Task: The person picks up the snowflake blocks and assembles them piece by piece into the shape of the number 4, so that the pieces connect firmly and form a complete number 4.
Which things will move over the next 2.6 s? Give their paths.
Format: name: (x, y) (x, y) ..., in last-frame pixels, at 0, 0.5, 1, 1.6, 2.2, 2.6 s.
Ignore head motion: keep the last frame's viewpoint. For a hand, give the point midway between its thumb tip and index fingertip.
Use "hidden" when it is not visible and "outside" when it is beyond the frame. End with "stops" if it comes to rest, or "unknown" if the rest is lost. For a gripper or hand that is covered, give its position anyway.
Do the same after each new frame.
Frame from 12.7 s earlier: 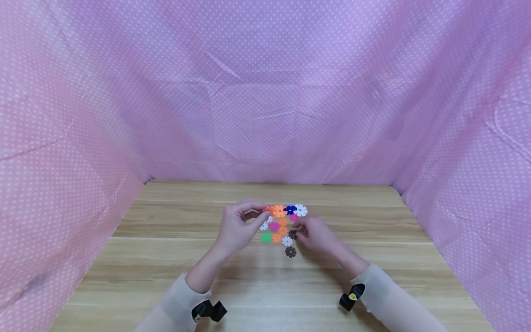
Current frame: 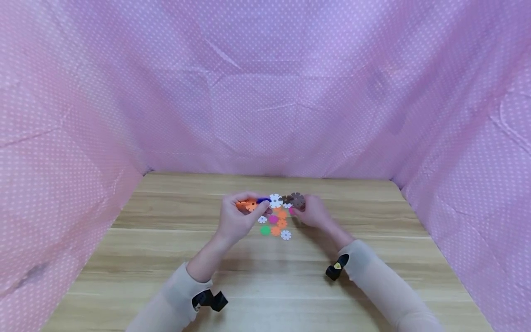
pink snowflake block: (293, 210) (294, 210) (296, 210) (309, 197) (313, 189) (310, 194)
right hand: (293, 213) (289, 210) (290, 212) (303, 199) (310, 190) (309, 194)

